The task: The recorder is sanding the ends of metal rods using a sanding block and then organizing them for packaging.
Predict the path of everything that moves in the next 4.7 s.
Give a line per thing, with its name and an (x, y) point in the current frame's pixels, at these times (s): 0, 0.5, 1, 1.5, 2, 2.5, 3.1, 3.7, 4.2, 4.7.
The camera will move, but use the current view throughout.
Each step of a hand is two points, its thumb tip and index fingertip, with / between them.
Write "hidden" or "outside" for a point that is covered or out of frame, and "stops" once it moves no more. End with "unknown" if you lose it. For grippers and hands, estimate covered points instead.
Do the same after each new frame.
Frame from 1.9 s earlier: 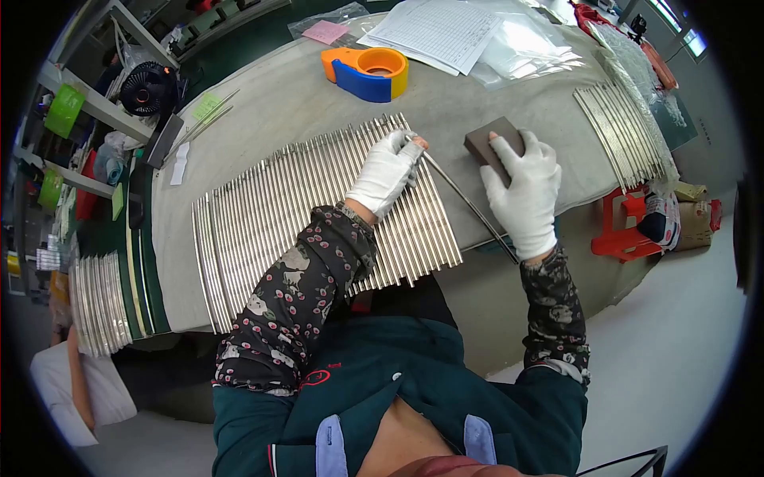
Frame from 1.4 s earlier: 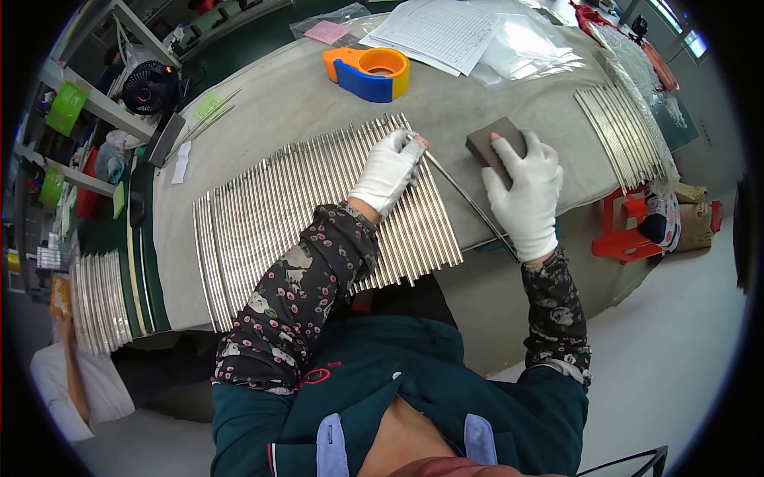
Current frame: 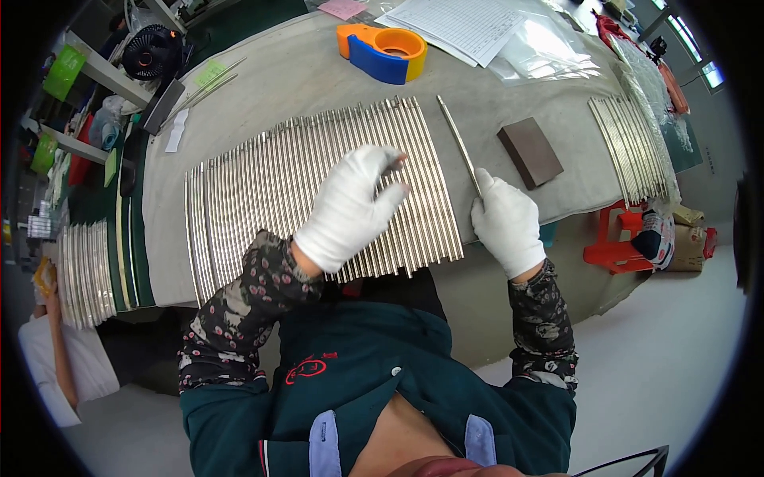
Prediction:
silver metal rod: (463, 151) (445, 163) (452, 166) (455, 165) (460, 170) stops
silver metal rod: hidden hidden hidden hidden hidden hidden (414, 177) (502, 188) (481, 192) (474, 192)
left hand: (403, 189)/(398, 160) (424, 286)/(429, 227) (433, 280)/(441, 226) (436, 282)/(442, 227) (377, 205)/(380, 159) (375, 119)/(375, 102) (374, 117)/(371, 102) (467, 87)/(478, 107) (453, 109)/(457, 121) (442, 114)/(446, 125)
right hand: (482, 200)/(479, 177) (449, 273)/(448, 213) (454, 267)/(458, 211) (455, 264)/(466, 208) (429, 276)/(423, 248) (421, 259)/(424, 253) (442, 260)/(442, 253) (506, 289)/(508, 289) (499, 271)/(500, 263) (521, 157)/(549, 122)

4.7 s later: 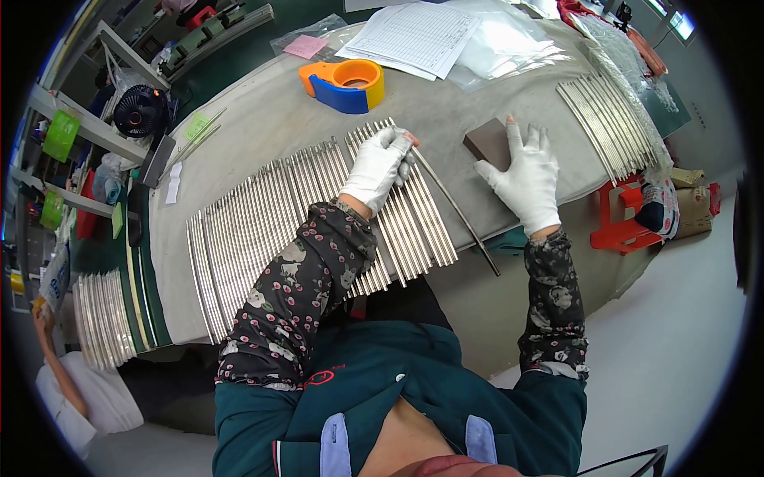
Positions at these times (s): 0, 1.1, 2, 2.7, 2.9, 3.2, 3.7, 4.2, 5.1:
dark brown sanding block: (493, 147) (443, 185) (491, 181) (511, 169) stops
silver metal rod: (452, 203) (420, 160) (457, 206) (436, 180) (447, 173) (435, 181) (428, 174) (433, 174) hidden
large row of silver metal rods: (315, 223) (315, 223) (315, 223) (315, 223) (315, 223) (311, 236) stops
left hand: (408, 133)/(414, 143) (407, 134)/(413, 146) (409, 131)/(415, 144) (384, 106)/(389, 114) (351, 123)/(342, 110) (366, 316)/(362, 257) (408, 324)/(411, 265) (409, 314)/(414, 266) (395, 320)/(395, 271)
right hand: (495, 158)/(515, 117) (435, 212)/(439, 168) (479, 206)/(488, 164) (466, 213)/(472, 173) (466, 211)/(466, 186) (450, 211)/(445, 187) (417, 270)/(411, 209) (420, 290)/(405, 217) (411, 298)/(385, 237)

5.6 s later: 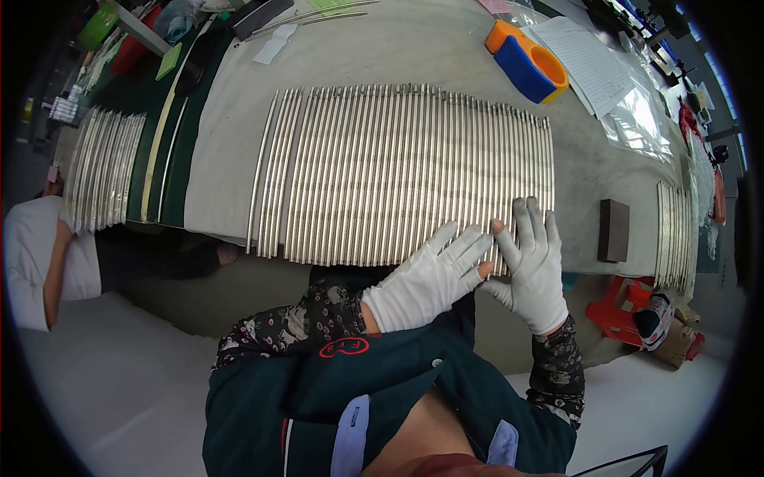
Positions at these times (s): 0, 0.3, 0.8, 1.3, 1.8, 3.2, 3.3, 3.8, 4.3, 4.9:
left hand: (454, 302)/(485, 260) (409, 295)/(429, 239) (410, 304)/(435, 241) (243, 172)/(235, 148) (241, 172)/(237, 150) (244, 175)/(240, 153) (245, 174)/(240, 153) (250, 173)/(244, 152) (254, 176)/(248, 156) (258, 176)/(252, 156)
right hand: (480, 288)/(495, 221) (447, 304)/(458, 230) (475, 290)/(496, 229) (547, 264)/(552, 254) (547, 263)/(546, 254) (525, 258)/(531, 250) (526, 256)/(531, 249) (511, 256)/(520, 240) (496, 253)/(508, 239) (491, 246)/(487, 231)

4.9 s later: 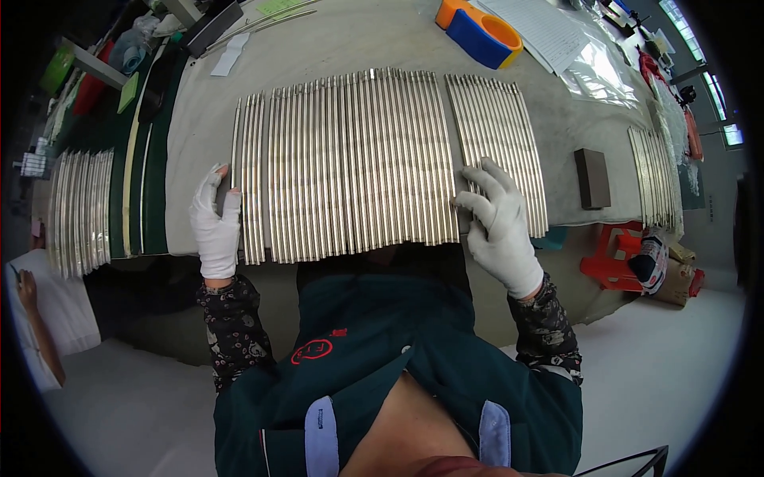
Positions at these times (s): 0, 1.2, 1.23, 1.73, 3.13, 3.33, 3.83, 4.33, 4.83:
large row of silver metal rods: (383, 161) (378, 162) (378, 162) (375, 161) (363, 159) (358, 161) (356, 159) stops
left hand: (232, 190)/(222, 171) (238, 188)/(227, 169) (238, 188)/(227, 169) (240, 186)/(227, 169) (246, 183)/(235, 166) (247, 183)/(236, 165) stops
right hand: (475, 214)/(467, 200) (451, 225)/(433, 217) (450, 224)/(432, 217) (437, 223)/(417, 215) (385, 220)/(367, 209) (377, 222)/(358, 209) (362, 219)/(344, 206) (359, 207)/(325, 200) (349, 195)/(319, 192)

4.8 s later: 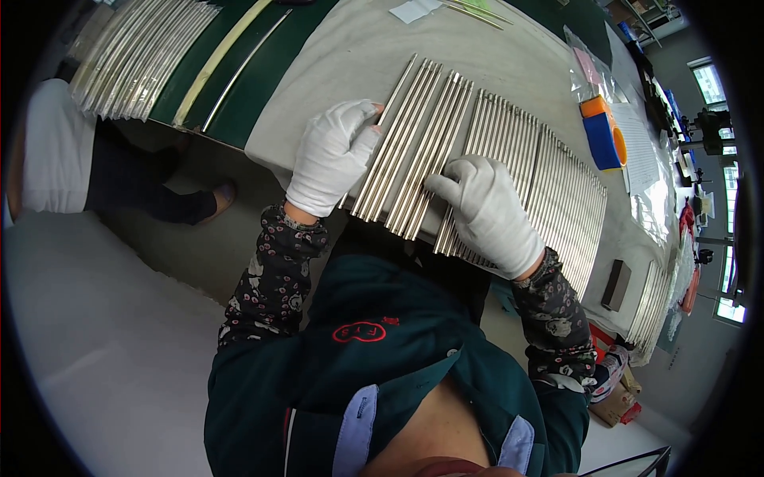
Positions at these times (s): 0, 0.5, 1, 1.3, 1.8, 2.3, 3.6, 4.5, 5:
silver metal rod: hidden hidden hidden hidden hidden hidden hidden (542, 221) (574, 259)
large row of silver metal rods: (483, 172) (488, 172) (486, 168) (493, 169) (506, 192) (489, 186) hidden (502, 193) (514, 195)
left hand: (374, 127)/(375, 109) (373, 129)/(383, 110) (369, 130)/(385, 112) (361, 126)/(382, 106) (412, 182)/(423, 123) (365, 195)/(395, 140) unknown
right hand: (459, 199)/(438, 182) (444, 187)/(428, 172) (422, 172)/(404, 155) (403, 169)/(391, 145) (465, 255)/(489, 204) (388, 258)/(411, 187) (477, 301)/(487, 282) (511, 284)/(518, 281) (554, 319)/(564, 326)

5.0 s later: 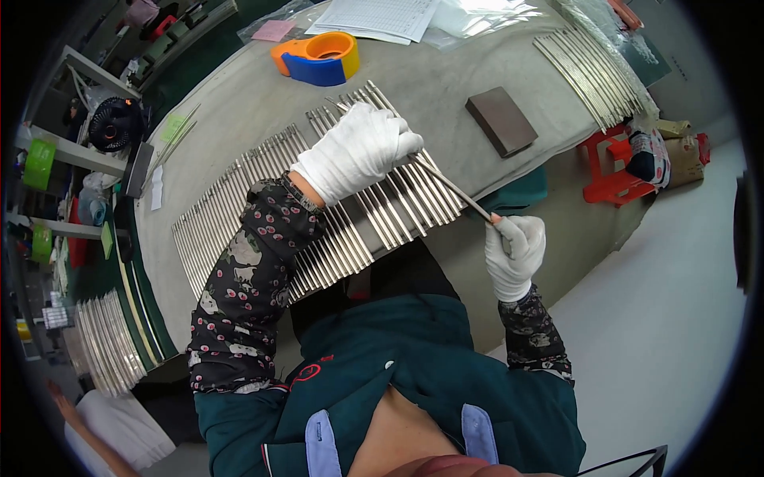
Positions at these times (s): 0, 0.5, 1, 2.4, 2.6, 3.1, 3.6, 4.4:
dark brown sanding block: (501, 122) (501, 122) (503, 178) (500, 195) (490, 201) (501, 203) (513, 208) (548, 174)
silver metal rod: (424, 163) (442, 156) (437, 158) (435, 160) (439, 159) stops
left hand: (401, 160)/(407, 149) (438, 158)/(437, 153) (433, 162)/(432, 154) (427, 161)/(428, 151) (433, 159)/(433, 150) stops
right hand: (485, 223)/(493, 224) (496, 153)/(519, 121) (497, 211)/(500, 171) (501, 220)/(506, 180) (498, 224)/(501, 185) (510, 222)/(514, 184) (520, 229)/(525, 192) (531, 201)/(539, 166)

